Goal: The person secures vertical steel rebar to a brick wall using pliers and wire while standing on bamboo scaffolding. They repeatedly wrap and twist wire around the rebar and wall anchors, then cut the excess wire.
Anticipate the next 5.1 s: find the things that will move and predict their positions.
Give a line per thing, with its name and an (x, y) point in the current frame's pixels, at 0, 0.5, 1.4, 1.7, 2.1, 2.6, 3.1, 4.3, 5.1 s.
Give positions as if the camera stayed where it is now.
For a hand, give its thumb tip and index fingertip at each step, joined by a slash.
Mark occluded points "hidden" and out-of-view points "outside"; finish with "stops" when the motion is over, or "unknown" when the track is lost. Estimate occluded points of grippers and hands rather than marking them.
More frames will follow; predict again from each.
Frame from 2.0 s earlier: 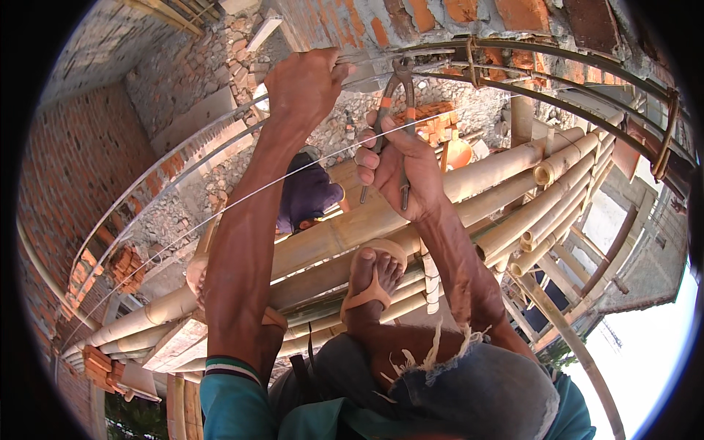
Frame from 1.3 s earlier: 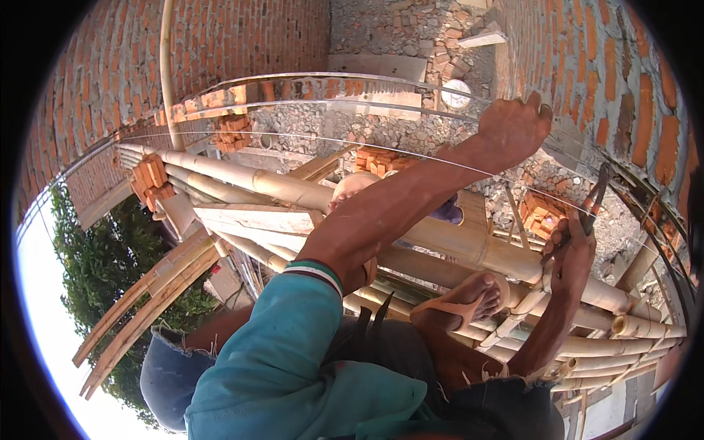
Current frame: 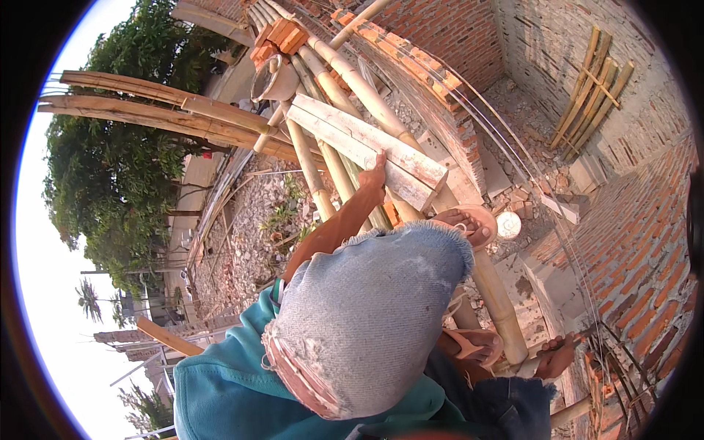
steel pliers with orange-banded handles: (570, 340) (571, 336) (558, 355) (552, 355) (554, 355) (536, 353) (521, 343) (495, 340) (491, 341)
long steel rebar rods with hooked ends: (523, 170) (523, 170) (493, 126) (478, 104) (483, 114) (480, 123) (485, 126) (483, 115) (485, 120)
left hand: (382, 150)/(382, 169) (360, 118)/(360, 134) (453, 66)/(453, 63) (412, 38)/(407, 38) (408, 43)/(400, 48) (400, 44)/(399, 54) (395, 44)/(392, 60) (402, 42)/(392, 50) (397, 54)/(393, 60)
right hand: (574, 334)/(572, 331) (575, 332)/(569, 334) (571, 356)/(566, 349) (571, 361)/(569, 349) (572, 366)/(567, 351) (547, 363)/(550, 350) (520, 352)/(523, 344) (500, 348)/(505, 339) (497, 349)/(503, 337)

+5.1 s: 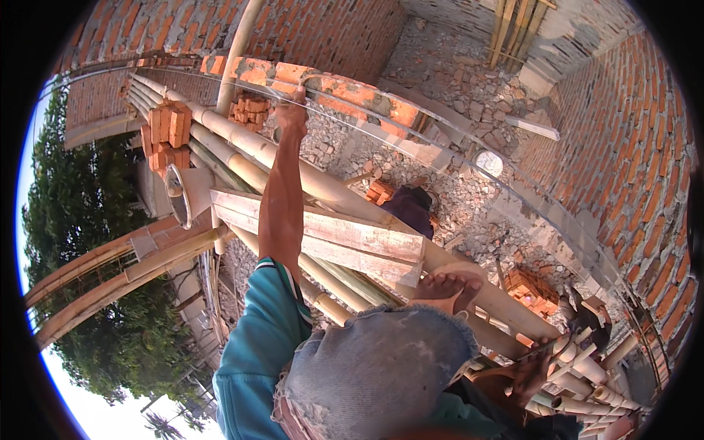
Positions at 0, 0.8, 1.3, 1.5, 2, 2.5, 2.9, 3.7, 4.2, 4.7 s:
long steel rebar rods with hooked ends: (468, 146) (473, 152) (477, 154) (472, 149) (517, 188) (474, 154) (469, 150) (467, 146) (468, 146) (476, 152)
left hand: (301, 86)/(301, 95) (298, 84)/(300, 94) (374, 96)/(379, 85) (369, 96)/(378, 86) (341, 90)/(342, 75) (306, 108)/(298, 94) (299, 101)/(296, 91) (299, 94)/(299, 100) (299, 91)/(300, 96) (300, 86)/(299, 91)

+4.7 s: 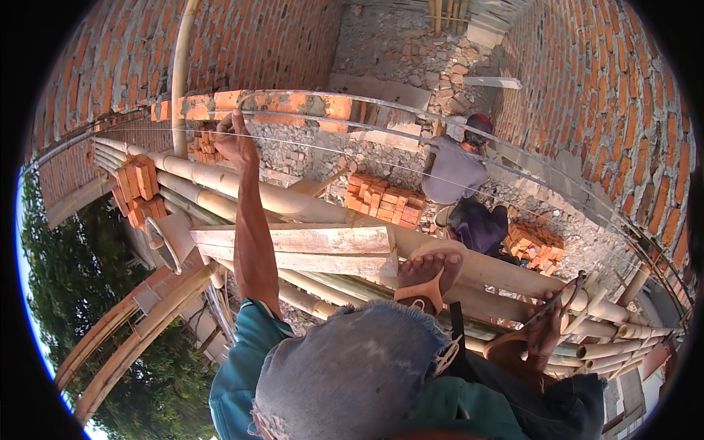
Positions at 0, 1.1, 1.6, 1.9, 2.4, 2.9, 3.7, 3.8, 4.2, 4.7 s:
steel pliers with orange-banded handles: (559, 297) (562, 297) (555, 301) (557, 301) (558, 300) (558, 298) (578, 329) (580, 338) (561, 340) (565, 336)
long steel rebar rods with hooked ends: (427, 124) (427, 131) (421, 128) (414, 119) (411, 119) (415, 119) (556, 174) (626, 271) stops
left hand: (239, 111)/(240, 115) (321, 108)/(328, 94) (290, 95)/(281, 84) (221, 136)/(224, 133) (234, 124)/(240, 126) (237, 119)/(240, 120) (250, 125)/(256, 120) (279, 123)/(282, 118) (448, 207)/(441, 186) (582, 271)/(539, 279)
right hand: (559, 314)/(557, 291) (559, 311)/(558, 292) (560, 311)/(557, 292) (562, 309)/(557, 293) (561, 310)/(558, 292) (561, 311)/(558, 291) (566, 338)/(569, 320) (568, 345)/(572, 327) (555, 328)/(545, 332) (548, 331)/(563, 338)

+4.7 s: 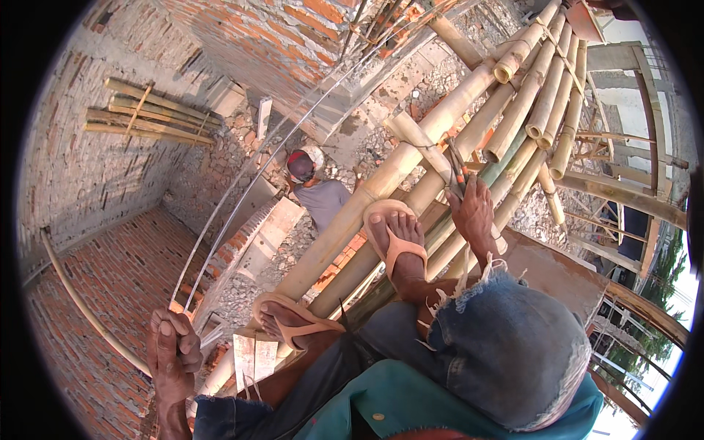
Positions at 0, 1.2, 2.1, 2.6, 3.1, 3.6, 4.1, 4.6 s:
short piece of thin tie wire: hidden (360, 184) (369, 243) (356, 206) (377, 178) (385, 180) (400, 168) (396, 179)
left hand: (160, 316)/(185, 325) (345, 189)/(344, 205) (334, 257)/(334, 241) (333, 194)/(341, 197) (341, 156)/(355, 158) (349, 146)/(360, 149) (383, 134)/(390, 136) (382, 152)/(391, 156)
right hand: (450, 194)/(471, 174) (397, 189)/(387, 176) (402, 238)/(392, 237) (373, 206)/(373, 213) (399, 170)/(391, 198) (394, 189)/(402, 206) (410, 178)/(401, 181) (406, 195)/(399, 199)

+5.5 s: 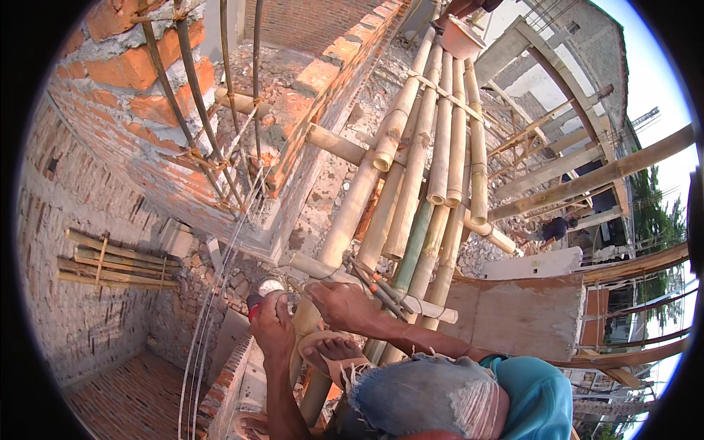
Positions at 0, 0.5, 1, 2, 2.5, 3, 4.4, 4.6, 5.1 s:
short piece of thin tie wire: (295, 293) (296, 291) (295, 292) (292, 335) (291, 355) (298, 348) (292, 358) (290, 355) (286, 356)
left hand: (284, 297)/(284, 297) (285, 292)/(287, 291) (283, 300)/(286, 298) (289, 379)/(289, 375) (285, 365)/(283, 365) (296, 367)/(289, 361) (288, 367)/(285, 367) (286, 363)/(282, 364) (277, 374)/(267, 360)
right hand: (318, 301)/(313, 290) (315, 291)/(309, 284) (314, 290)/(308, 286) (303, 348)/(275, 345) (311, 347)/(294, 344) (312, 342)/(300, 338) (302, 354)/(295, 350) (302, 353)/(295, 348) (306, 349)/(299, 345)

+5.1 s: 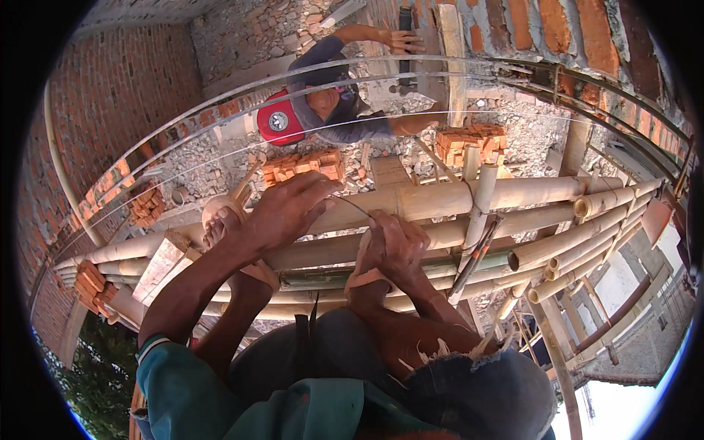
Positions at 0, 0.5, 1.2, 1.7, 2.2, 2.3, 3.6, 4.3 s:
short piece of thin tie wire: (354, 206) (436, 204) (509, 204) hidden hidden hidden hidden hidden
bundle of whitish wooden beams: (165, 269) (165, 269) (165, 258) (179, 267) (179, 264) (177, 256) (184, 263) (198, 238)
left hand: (324, 212)/(332, 187) (150, 330)/(129, 309) (143, 271)/(155, 266) (148, 288)/(157, 273) (143, 290)/(152, 272) (144, 286)/(153, 268) (156, 282)/(167, 270) (149, 292)/(157, 262)
right hand: (377, 221)/(379, 214) (533, 191)/(534, 188) (514, 218)/(512, 216) (513, 216)/(520, 209) (403, 238)/(419, 203) (311, 270)/(314, 220) (416, 78)/(457, 50) (309, 222)/(328, 153)

